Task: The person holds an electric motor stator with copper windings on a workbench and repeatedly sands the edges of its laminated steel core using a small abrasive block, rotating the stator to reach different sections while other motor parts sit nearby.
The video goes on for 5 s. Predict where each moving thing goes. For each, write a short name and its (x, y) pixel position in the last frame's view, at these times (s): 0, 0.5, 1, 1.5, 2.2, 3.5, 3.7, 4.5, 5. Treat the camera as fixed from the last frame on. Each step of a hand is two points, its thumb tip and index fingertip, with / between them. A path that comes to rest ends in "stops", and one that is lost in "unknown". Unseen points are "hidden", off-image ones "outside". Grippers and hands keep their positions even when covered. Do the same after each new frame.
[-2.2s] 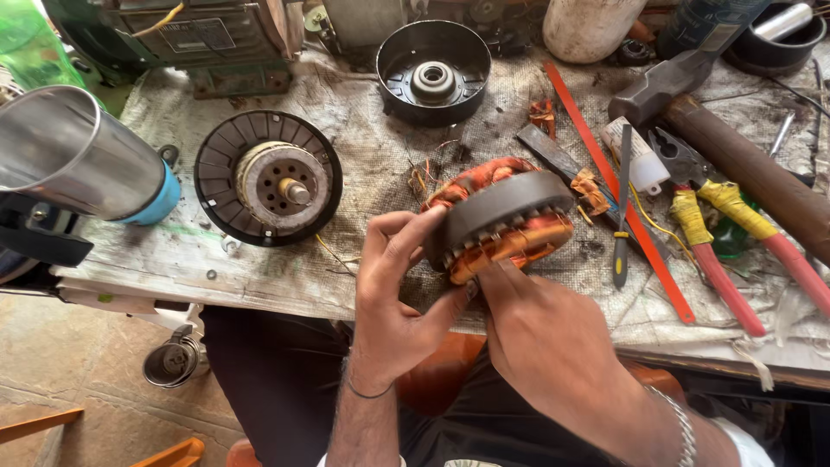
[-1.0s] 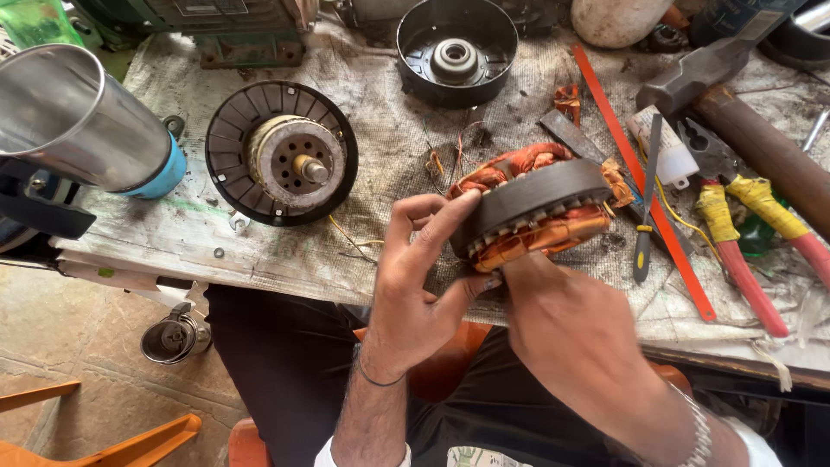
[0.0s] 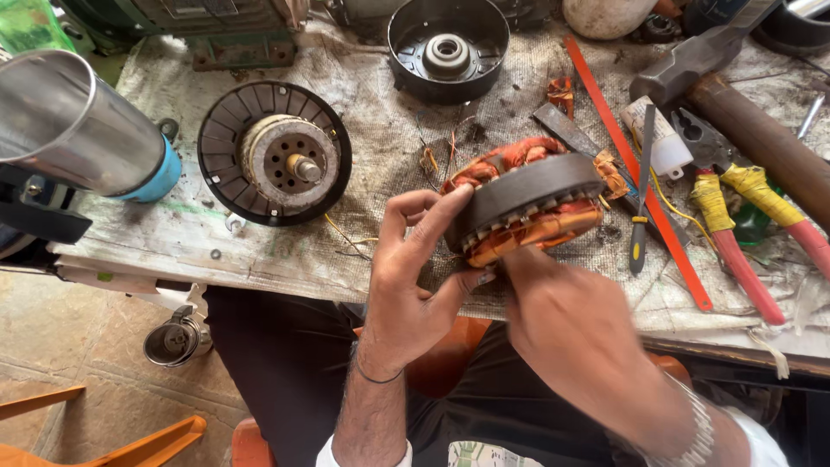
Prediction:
motor stator with copper windings: (525, 198) (517, 200) (516, 198) (504, 196) (519, 201) (524, 202) (525, 200) (527, 199) (533, 201)
left hand: (483, 272)/(463, 192) (478, 270)/(461, 189) (472, 267)/(455, 185) (456, 263)/(437, 180) (485, 262)/(452, 193) (482, 269)/(459, 195) (485, 266)/(461, 194) (482, 268)/(462, 195) (496, 270)/(466, 196)
right hand: (512, 287)/(507, 251) (511, 282)/(503, 261) (509, 290)/(493, 244) (514, 299)/(502, 239) (524, 292)/(511, 252) (527, 295)/(517, 264) (531, 295)/(515, 259) (531, 296)/(516, 268) (541, 288)/(522, 252)

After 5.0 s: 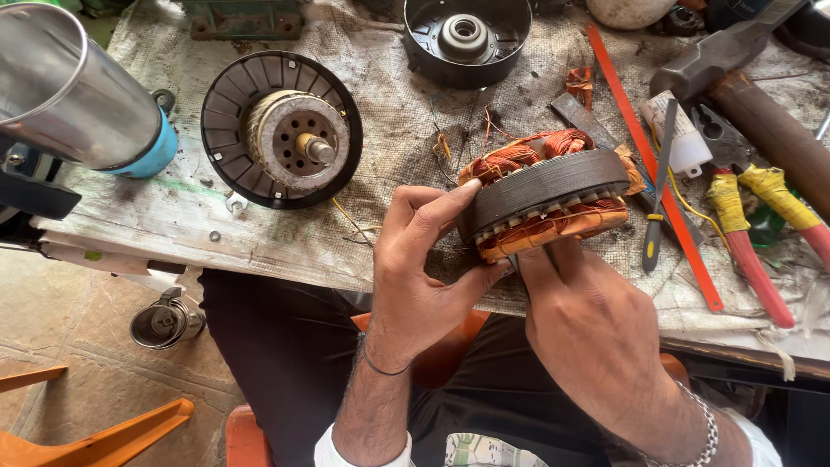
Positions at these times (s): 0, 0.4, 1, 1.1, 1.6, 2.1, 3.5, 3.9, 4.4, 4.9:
dark abrasive sanding block: (515, 265) (518, 270) (534, 282) (527, 281) (519, 282) (513, 278) (538, 282) (633, 275) (641, 268) (644, 274)
right hand: (545, 281)/(528, 245) (548, 293)/(531, 255) (540, 291)/(533, 260) (538, 289)/(541, 276) (539, 285)/(535, 274) (541, 287)/(533, 271) (556, 307)/(544, 247) (653, 280)/(626, 235) (670, 275)/(603, 217) (649, 286)/(620, 216)

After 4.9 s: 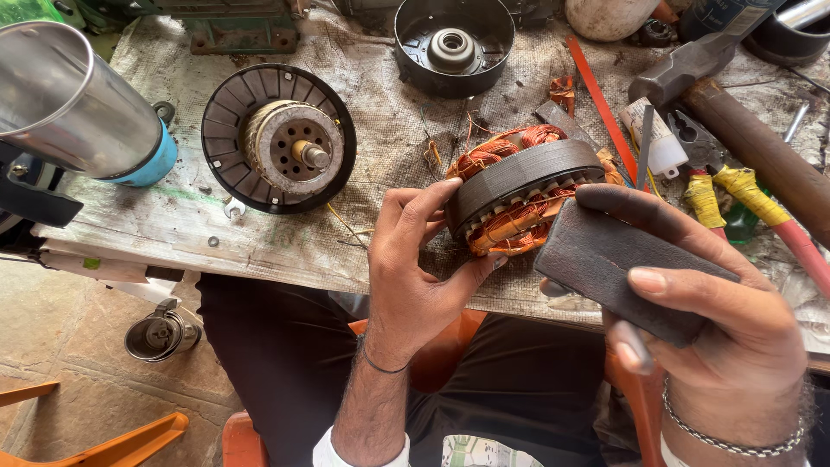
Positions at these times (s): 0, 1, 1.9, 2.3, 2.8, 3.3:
dark abrasive sanding block: (628, 271) (630, 273) (565, 263) (543, 260) (528, 269) (534, 275)
left hand: (495, 254)/(459, 180) (496, 256)/(461, 182) (500, 255)/(461, 180) (498, 257)/(463, 181) (501, 257)/(466, 183) (506, 263)/(472, 193)
right hand: (632, 282)/(604, 216) (658, 292)/(612, 208) (608, 300)/(588, 236) (563, 274)/(544, 231) (533, 277)/(528, 235) (543, 277)/(543, 254)

